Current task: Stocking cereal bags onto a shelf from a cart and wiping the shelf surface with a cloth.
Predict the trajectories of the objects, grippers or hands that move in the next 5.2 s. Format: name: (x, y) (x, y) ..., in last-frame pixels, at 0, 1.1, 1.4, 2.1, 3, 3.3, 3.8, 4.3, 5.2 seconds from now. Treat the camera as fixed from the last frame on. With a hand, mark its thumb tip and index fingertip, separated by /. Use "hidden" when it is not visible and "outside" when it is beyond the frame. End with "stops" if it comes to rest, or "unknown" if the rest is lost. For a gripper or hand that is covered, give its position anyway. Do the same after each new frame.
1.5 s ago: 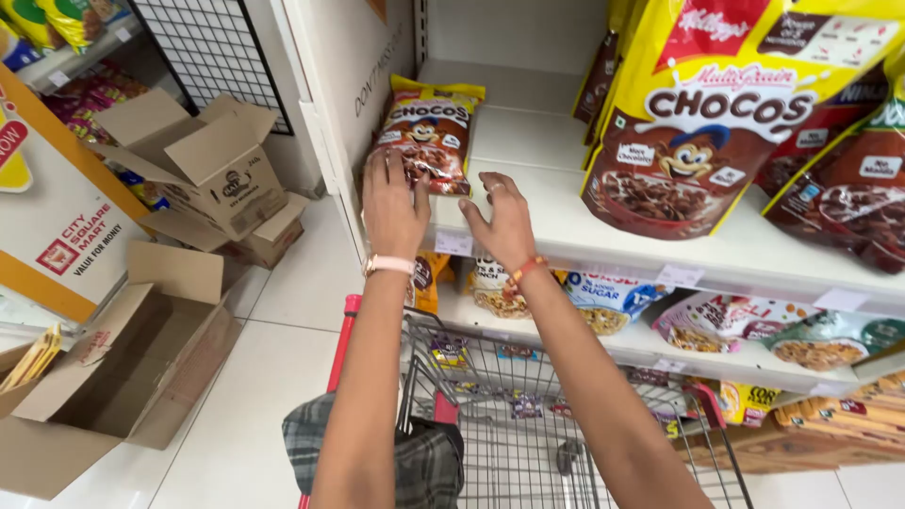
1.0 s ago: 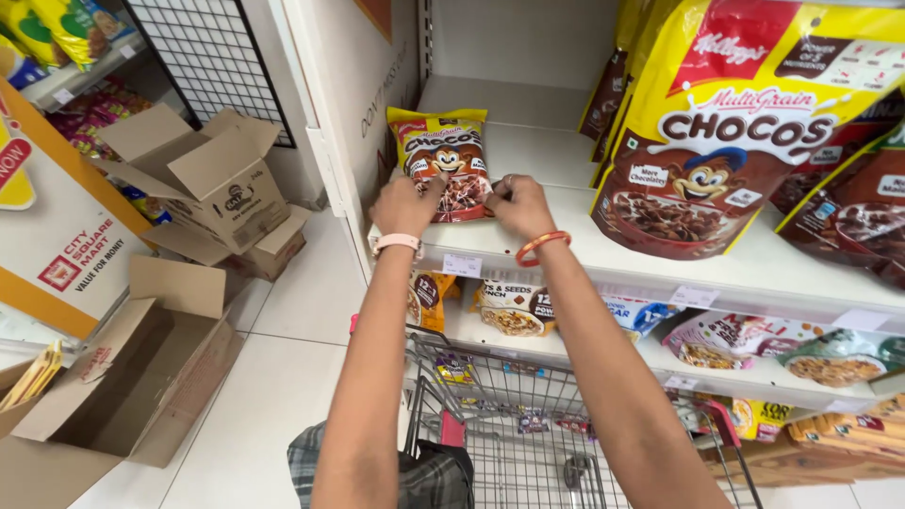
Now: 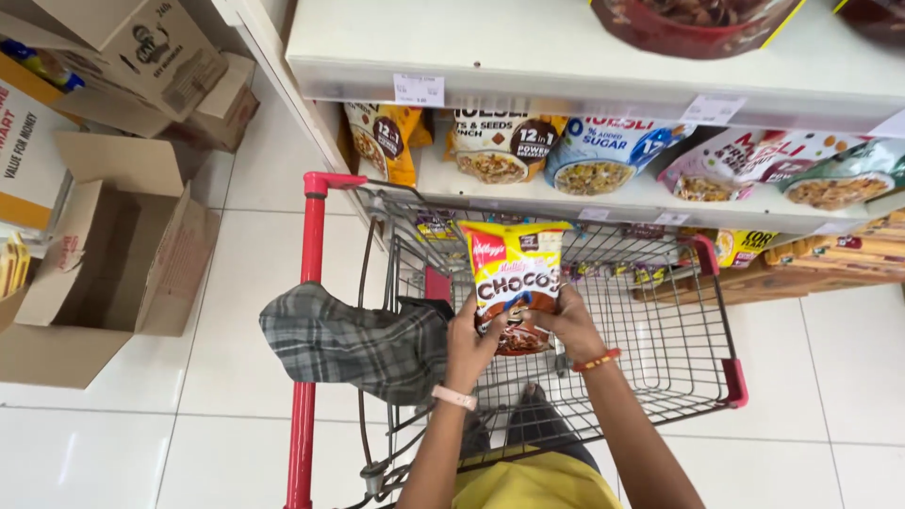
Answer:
small Chocos cereal packet: (515, 283) (486, 303) (497, 295) stops
yellow and brown Chocos bag: (696, 21) (696, 21) (696, 21) (696, 21) outside outside (630, 301) (559, 300) (575, 267)
left hand: (505, 316)/(494, 286) (479, 330)/(472, 305) (490, 304)/(485, 294) (625, 37)/outside (778, 13)/outside (760, 122)/(676, 60) (600, 322)/(576, 283) (542, 325)/(528, 300) (553, 193)/(543, 181)
right hand: (525, 315)/(532, 280) (497, 327)/(498, 310) (506, 317)/(504, 307) (750, 79)/(782, 53) (755, 57)/outside (759, 154)/(813, 90) (618, 330)/(629, 304) (575, 326)/(588, 307) (658, 200)/(669, 188)

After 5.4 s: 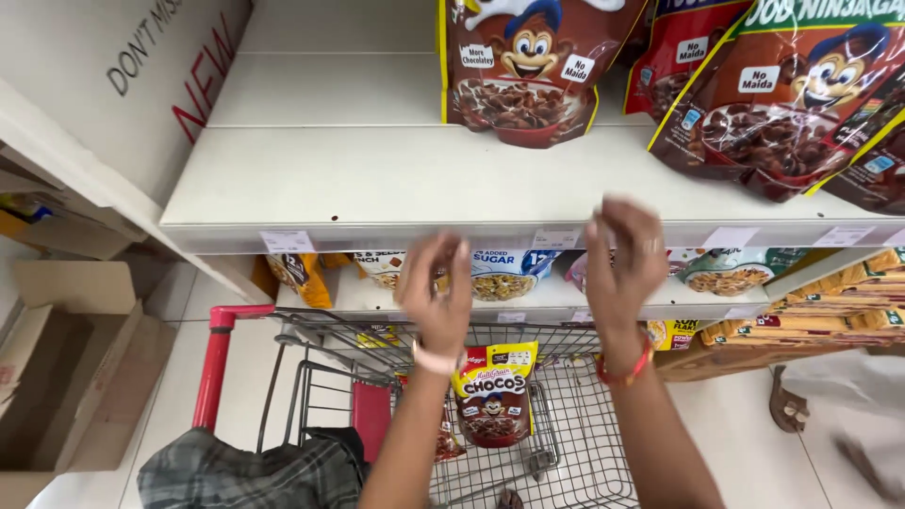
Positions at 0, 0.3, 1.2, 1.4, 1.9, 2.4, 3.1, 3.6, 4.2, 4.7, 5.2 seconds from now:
yellow and brown Chocos bag: (530, 59) (548, 31) (547, 84) (565, 188) (539, 417) (518, 423) (515, 404) stops
yellow and brown Chocos bag: hidden hidden hidden hidden hidden hidden (530, 76) (530, 76) outside (543, 24) (571, 169)
left hand: (463, 248)/(454, 236) (520, 130)/(431, 76) (524, 152)/(493, 121) (548, 240)/(491, 191) (521, 450)/(496, 420) (503, 453)/(484, 428) (485, 342)/(470, 331) (493, 83)/(440, 50) (521, 79)/(471, 33) (527, 107)/(502, 99) (548, 192)/(528, 177)
right hand: (590, 224)/(607, 207) (550, 124)/(626, 71) (564, 142)/(585, 115) (598, 221)/(633, 176) (555, 446)/(561, 414) (538, 452)/(544, 424) (551, 354)/(557, 342) (568, 86)/(615, 54) (550, 84)/(578, 33) (566, 108)/(576, 89) (606, 180)/(616, 153)

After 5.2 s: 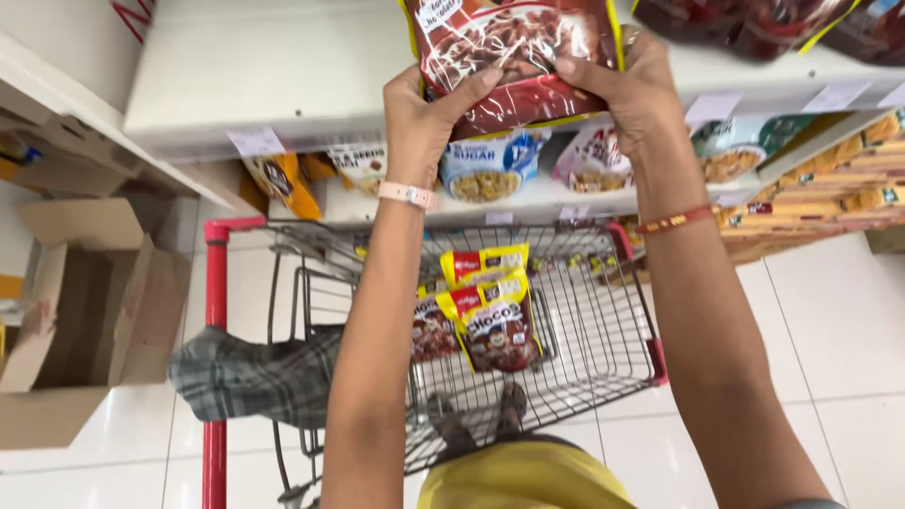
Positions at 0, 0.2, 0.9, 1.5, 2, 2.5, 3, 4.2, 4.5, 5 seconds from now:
yellow and brown Chocos bag: (516, 49) (528, 127) (512, 356) (505, 356) (505, 356) (505, 356) (505, 356) (505, 356) (505, 356) hidden
yellow and brown Chocos bag: hidden hidden hidden hidden outside outside outside (552, 145) (520, 299) (501, 351)
left hand: (493, 78)/(477, 66) (515, 192)/(467, 131) (497, 385)/(486, 359) (481, 244)/(472, 230) outside outside outside (513, 249)/(459, 190) (505, 361)/(490, 330) (497, 393)/(488, 361)
right hand: (560, 64)/(574, 34) (572, 179)/(594, 119) (546, 385)/(545, 365) (550, 239)/(554, 227) outside outside outside (568, 228)/(587, 192) (551, 348)/(555, 331) (523, 385)/(533, 366)

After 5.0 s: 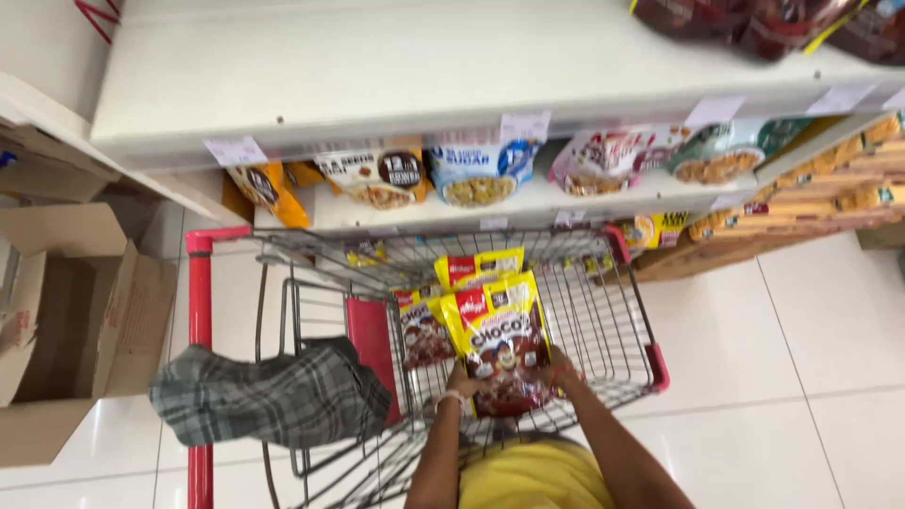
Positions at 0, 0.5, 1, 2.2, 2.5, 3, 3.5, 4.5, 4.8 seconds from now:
yellow and brown Chocos bag: (499, 344) (526, 332) stops
green-striped Chocos bag: (742, 24) (742, 24) (742, 24) outside outside (663, 147) (568, 285) (732, 290) (732, 290)
left hand: (496, 386)/(485, 354) (483, 330)/(454, 310) (672, 44)/outside (710, 58)/outside (680, 87)/(653, 4) (591, 262)/(577, 213) (560, 348)/(543, 316) (666, 173)/(662, 157) (713, 29)/(705, 0)
right hand: (522, 377)/(532, 357) (547, 320)/(560, 303) (782, 31)/(847, 11) (754, 57)/(813, 1) (736, 96)/(825, 25) (631, 271)/(676, 219) (591, 347)/(599, 319) (682, 163)/(699, 146) (713, 38)/outside

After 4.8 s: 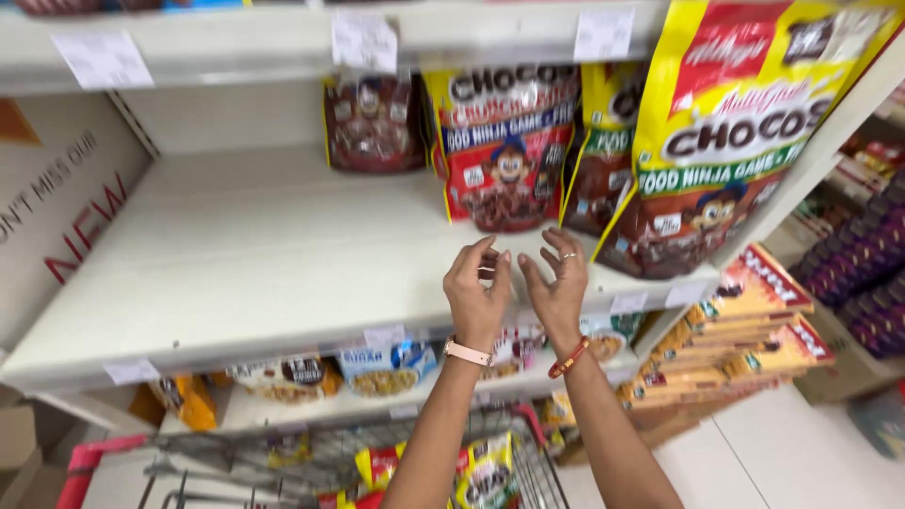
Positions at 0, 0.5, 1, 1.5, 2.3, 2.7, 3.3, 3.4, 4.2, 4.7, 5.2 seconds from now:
Chocos Crunchy Bites bag: (505, 146) (503, 146) (477, 152) (479, 183) (536, 319) (499, 455) outside (507, 506) (502, 492) stops
left hand: (505, 256)/(495, 239) (503, 193)/(453, 164) (497, 190)/(444, 190) (496, 231)/(455, 212) (526, 431)/(493, 396) outside/(493, 504) outside outside (491, 240)/(476, 219) (486, 190)/(438, 160) (485, 168)/(424, 142)
right hand: (523, 256)/(543, 232) (500, 205)/(561, 161) (494, 210)/(547, 169) (495, 250)/(552, 218) (537, 441)/(577, 381) outside/(555, 494) outside outside (520, 236)/(533, 219) (489, 189)/(527, 163) (480, 175)/(521, 129)

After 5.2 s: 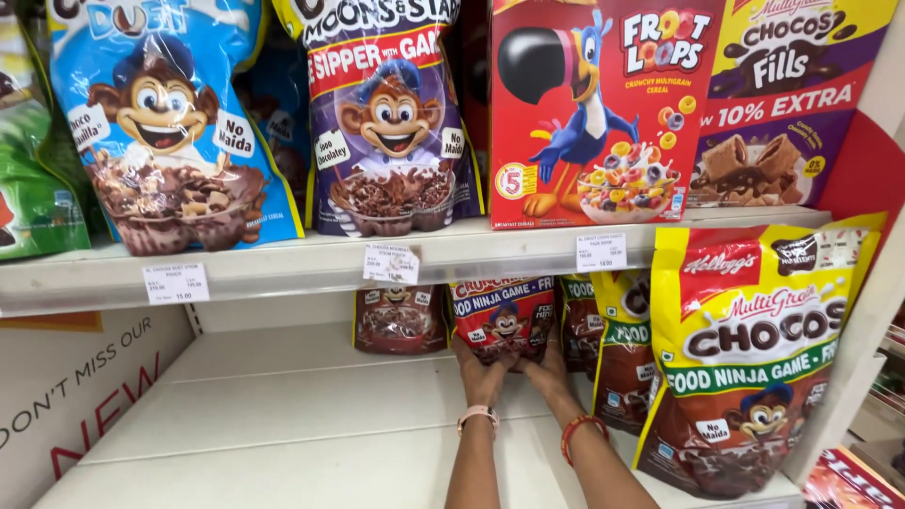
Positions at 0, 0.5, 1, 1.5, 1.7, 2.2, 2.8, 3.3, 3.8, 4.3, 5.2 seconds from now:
Chocos Crunchy Bites bag: (505, 318) (493, 323) (511, 375) outside outside outside outside outside outside hidden hidden
green-striped Chocos bag: (742, 353) (742, 353) (742, 353) (742, 353) (742, 353) (742, 353) (742, 353) (742, 353) (742, 353) (733, 335) (702, 472)
left hand: (514, 353)/(455, 329) (493, 345)/(451, 346) (503, 412)/(467, 428) outside outside outside outside outside outside/(657, 496) (719, 473)/(638, 398) outside
right hand: (509, 358)/(545, 314) (510, 366)/(538, 328) (519, 433)/(559, 398) outside outside outside outside outside (732, 501)/(772, 473) (718, 437)/(771, 411) outside

